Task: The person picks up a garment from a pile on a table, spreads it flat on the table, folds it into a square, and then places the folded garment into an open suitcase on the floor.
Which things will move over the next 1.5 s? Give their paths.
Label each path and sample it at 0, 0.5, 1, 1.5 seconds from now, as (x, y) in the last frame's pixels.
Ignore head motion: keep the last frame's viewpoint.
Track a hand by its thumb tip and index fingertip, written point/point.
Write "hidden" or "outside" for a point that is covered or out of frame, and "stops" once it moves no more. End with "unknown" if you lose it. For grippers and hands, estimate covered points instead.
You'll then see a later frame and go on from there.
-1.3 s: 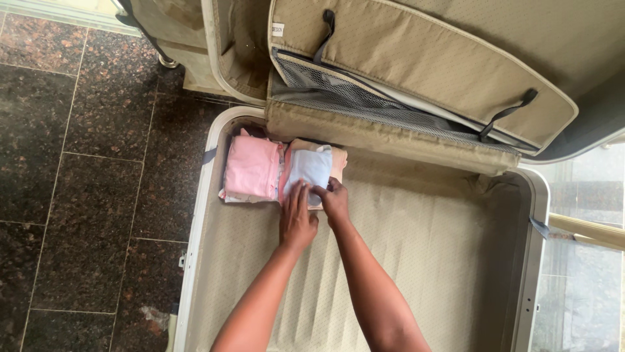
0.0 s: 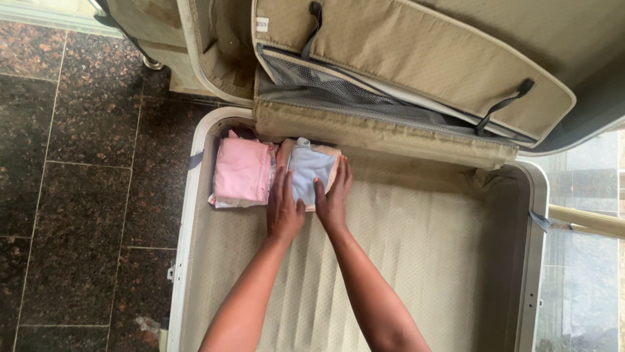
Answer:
left hand: (299, 197)/(285, 169) (301, 197)/(302, 172) (303, 204)/(303, 172) (301, 220)/(299, 192)
right hand: (317, 180)/(343, 160) (306, 186)/(310, 164) (313, 196)/(318, 171) (314, 211)/(322, 188)

